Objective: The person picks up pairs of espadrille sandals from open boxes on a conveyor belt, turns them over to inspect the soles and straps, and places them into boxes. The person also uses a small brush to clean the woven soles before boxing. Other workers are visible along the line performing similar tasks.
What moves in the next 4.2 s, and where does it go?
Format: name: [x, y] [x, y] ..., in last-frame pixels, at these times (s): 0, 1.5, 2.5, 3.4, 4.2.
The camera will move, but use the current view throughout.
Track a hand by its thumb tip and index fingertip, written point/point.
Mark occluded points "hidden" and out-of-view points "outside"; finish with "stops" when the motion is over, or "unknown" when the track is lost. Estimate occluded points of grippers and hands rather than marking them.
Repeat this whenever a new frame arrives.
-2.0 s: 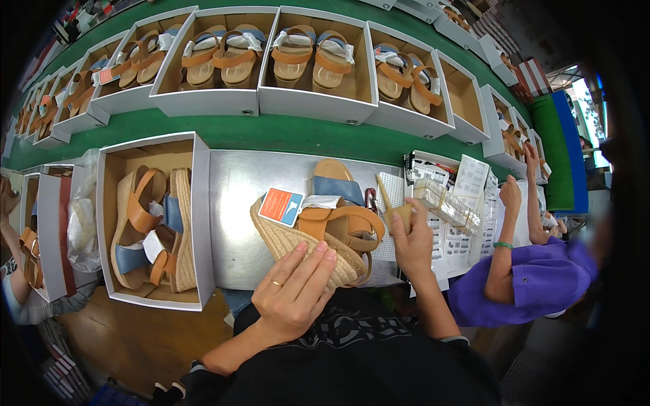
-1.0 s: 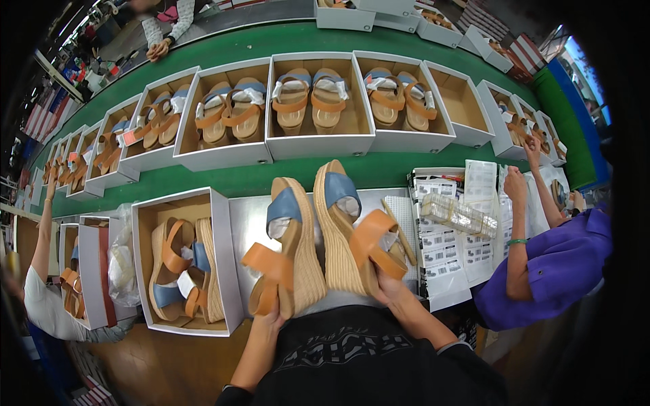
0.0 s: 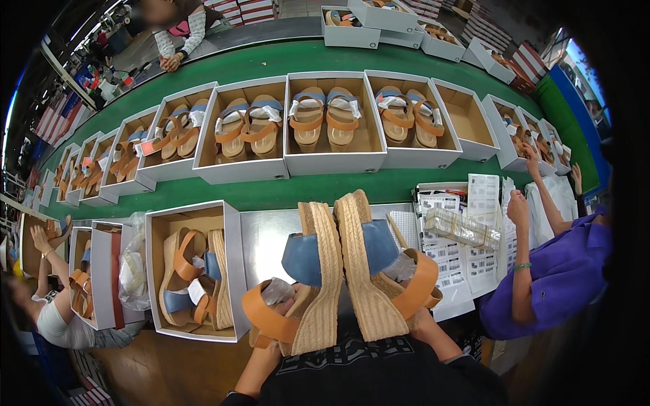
blue and tan wedge sandal, left foot, with tag: [307, 279] [283, 250] [284, 263] [306, 241] [371, 206]
blue and tan wedge sandal, right foot: [378, 269] [367, 234] [354, 244] [344, 224] [330, 218]
left hand: [277, 292]/[297, 275] [283, 301]/[273, 282] [267, 294]/[295, 277] [307, 265]/[305, 253] [312, 282]/[308, 265]
right hand: [399, 326]/[397, 318] [390, 278]/[394, 248] [368, 276]/[361, 266] [335, 278]/[346, 250] [400, 240]/[380, 223]

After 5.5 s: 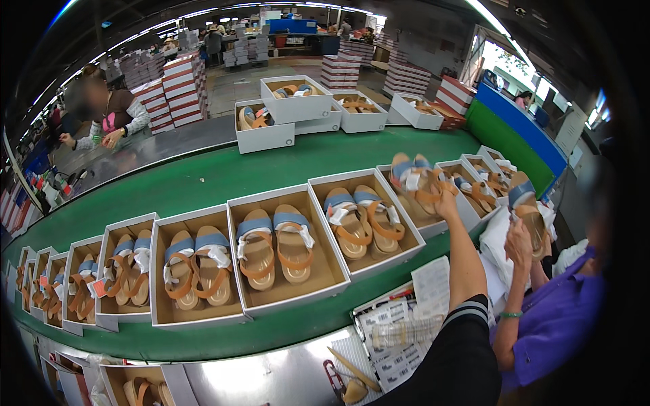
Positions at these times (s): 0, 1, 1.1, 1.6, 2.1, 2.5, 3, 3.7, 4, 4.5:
blue and tan wedge sandal, left foot, with tag: [411, 183] hidden hidden [414, 225] stops
blue and tan wedge sandal, right foot: [432, 181] hidden hidden [432, 217] stops
blue and tan wedge sandal, left foot, with tag: [347, 223] [406, 209] [433, 239] [338, 359] [233, 404] [234, 400] [219, 402] outside outside outside
blue and tan wedge sandal, right foot: [380, 218] [361, 206] [370, 227] [271, 349] [261, 402] [272, 389] [282, 386] [275, 393] [281, 391] [291, 394]
left hand: outside/[267, 405] outside/[260, 402] outside/[259, 400] outside outside outside outside outside outside outside
right hand: [431, 188]/[433, 187] [423, 227]/[413, 223] [433, 257]/[425, 254] [367, 363]/[353, 366] outside outside/[287, 394] outside/[292, 393] outside/[307, 403] outside/[313, 403] outside/[311, 400]

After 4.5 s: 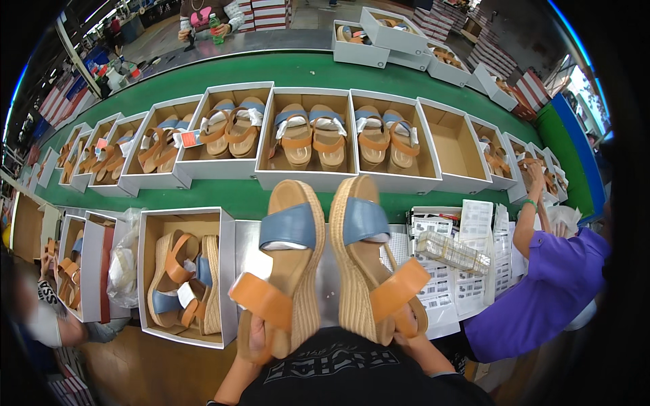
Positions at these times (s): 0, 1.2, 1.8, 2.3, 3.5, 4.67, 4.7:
blue and tan wedge sandal, left foot, with tag: [286, 266] [256, 297] [274, 271] [283, 282] [284, 235] [268, 307] [269, 306]
blue and tan wedge sandal, right foot: [368, 259] [407, 277] [355, 267] [351, 280] [336, 230] [345, 300] [346, 299]
left hand: [268, 304]/[276, 290] [225, 309]/[246, 295] [261, 301]/[248, 263] [268, 294]/[259, 267] [265, 268]/[283, 254] [274, 305]/[312, 296] [274, 305]/[313, 297]
right hand: [392, 292]/[376, 276] [415, 290]/[392, 277] [391, 284]/[388, 249] [378, 280]/[374, 257] [353, 262]/[331, 256] [341, 294]/[306, 301] [342, 294]/[306, 301]

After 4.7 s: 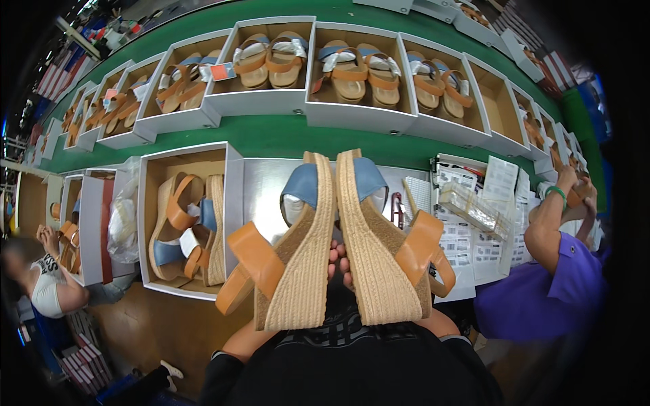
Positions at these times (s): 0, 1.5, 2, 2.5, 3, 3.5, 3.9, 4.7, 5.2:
blue and tan wedge sandal, left foot, with tag: [295, 249] [304, 216] [306, 213] [308, 215] [306, 213] [306, 208] [310, 199] [313, 151] [323, 153]
blue and tan wedge sandal, right foot: [382, 244] [398, 212] [351, 197] [349, 195] [350, 196] [348, 191] [353, 175] [357, 172] [394, 133]
left hand: [301, 247]/[343, 240] [294, 240]/[261, 205] [281, 210]/[283, 204] [301, 273]/[298, 245] [293, 252]/[289, 237] [302, 247]/[297, 237] [314, 252]/[306, 236] [317, 212]/[326, 198] [330, 226]/[297, 177]
right hand: [377, 237]/[338, 243] [399, 231]/[424, 177] [368, 187]/[360, 184] [385, 219]/[382, 202] [382, 231]/[377, 213] [339, 253]/[352, 223] [341, 221]/[345, 199] [317, 208]/[316, 174] [344, 150]/[342, 140]

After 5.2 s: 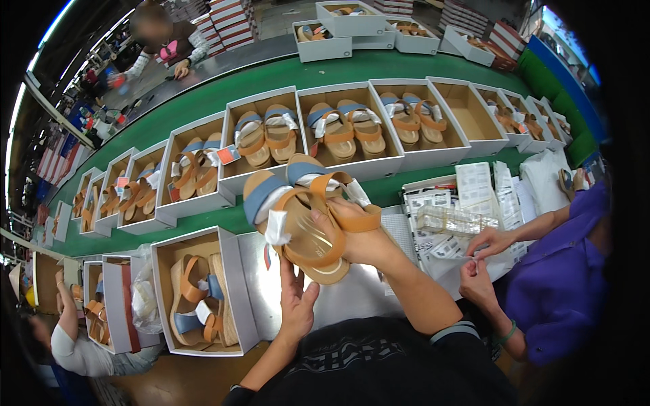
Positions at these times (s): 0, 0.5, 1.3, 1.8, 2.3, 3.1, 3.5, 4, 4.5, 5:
blue and tan wedge sandal, left foot, with tag: [292, 225] [341, 174] [470, 79] [463, 116] [469, 122] stops
blue and tan wedge sandal, right foot: [333, 198] [295, 201] [497, 80] [478, 116] [484, 122] stops
blue and tan wedge sandal, left foot, with tag: [401, 119] [401, 119] [401, 119] [401, 119] [401, 119] [406, 91] [285, 233] [261, 277] [259, 280] [276, 285]
blue and tan wedge sandal, right foot: [428, 118] [428, 118] [428, 118] [428, 118] [428, 118] [439, 84] [321, 214] [297, 263] [317, 255] [345, 264]
left hand: [318, 283]/[285, 247] [320, 282]/[294, 250] [308, 287]/[299, 273] [310, 288]/[299, 273] [308, 282]/[301, 270] [302, 285]/[295, 271] [318, 296]/[296, 265] [266, 297]/[263, 289] [254, 309]/[257, 296] [262, 308]/[275, 288]
right hand: [312, 217]/[313, 207] [376, 185]/[349, 181] [481, 97]/[485, 91] [468, 136]/[471, 131] [409, 119]/[416, 114] [437, 104]/[437, 100] [326, 253]/[325, 242] [321, 315]/[330, 276] [327, 284]/[322, 279] [347, 292]/[332, 281]

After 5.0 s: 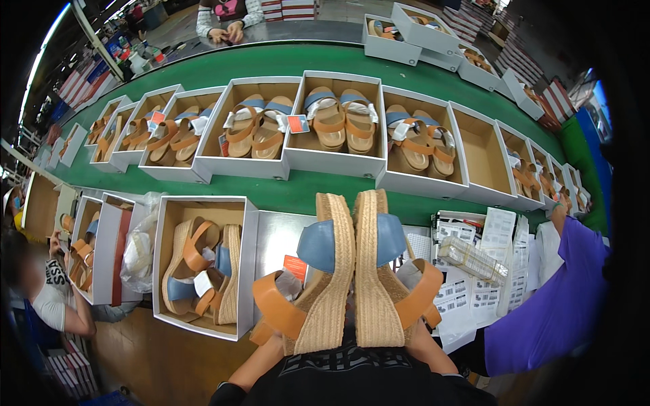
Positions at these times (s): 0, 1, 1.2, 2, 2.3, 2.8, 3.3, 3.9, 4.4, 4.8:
blue and tan wedge sandal, left foot, with tag: [317, 276] [299, 266] [299, 264] [267, 225] [295, 214] [319, 216] [290, 272] [284, 271] [284, 252] [284, 252]
blue and tan wedge sandal, right foot: [388, 272] [369, 261] [390, 272] [408, 227] [427, 215] [381, 214] [379, 261] [357, 280] [342, 281] [339, 288]
left hand: [297, 298]/[312, 278] [289, 308]/[265, 264] [265, 279]/[269, 252] [278, 261]/[234, 233] [279, 236]/[281, 212] [294, 251]/[317, 233] [273, 270]/[298, 267] [258, 269]/[263, 263] [339, 291]/[323, 211] [342, 281]/[329, 220]
right hand: [384, 299]/[368, 284] [388, 307]/[404, 251] [427, 283]/[401, 247] [418, 261]/[446, 232] [441, 246]/[435, 225] [397, 252]/[370, 236] [378, 284]/[405, 243] [359, 302]/[382, 261] [340, 326]/[375, 269] [338, 326]/[366, 274]

